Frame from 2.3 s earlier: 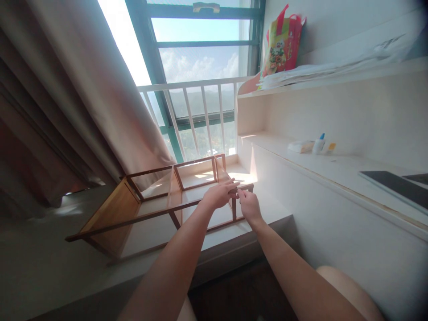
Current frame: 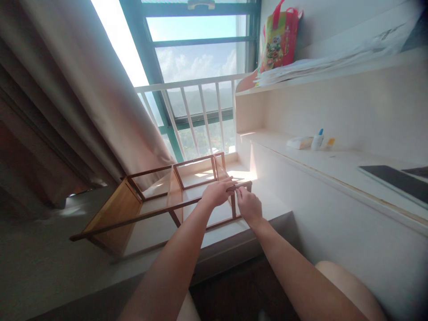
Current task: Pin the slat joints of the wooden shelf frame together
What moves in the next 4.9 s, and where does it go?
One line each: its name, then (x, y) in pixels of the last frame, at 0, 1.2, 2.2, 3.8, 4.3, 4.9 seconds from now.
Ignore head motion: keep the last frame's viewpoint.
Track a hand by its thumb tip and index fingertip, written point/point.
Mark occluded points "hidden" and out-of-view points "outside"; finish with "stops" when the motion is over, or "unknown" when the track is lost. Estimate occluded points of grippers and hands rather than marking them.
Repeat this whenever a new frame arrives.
right hand: (238, 190)/(238, 195) (236, 191)/(238, 192) (239, 187)/(238, 195) (226, 215)/(235, 222) unknown

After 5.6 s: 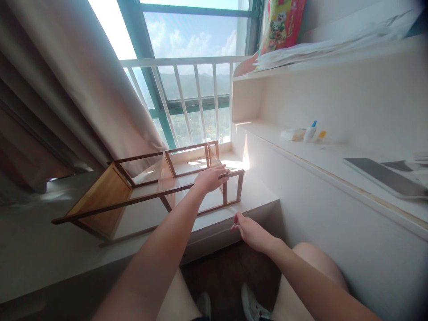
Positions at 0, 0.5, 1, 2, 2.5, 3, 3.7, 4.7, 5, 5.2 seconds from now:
small metal hex key: (233, 211) (233, 212) (231, 206) (232, 183) stops
right hand: (240, 227)/(234, 225) (240, 221)/(237, 222) (235, 212)/(234, 212) (235, 185)/(235, 187) (232, 185)/(234, 191) (233, 187)/(234, 192) (233, 186)/(234, 193) (232, 183)/(233, 187) stops

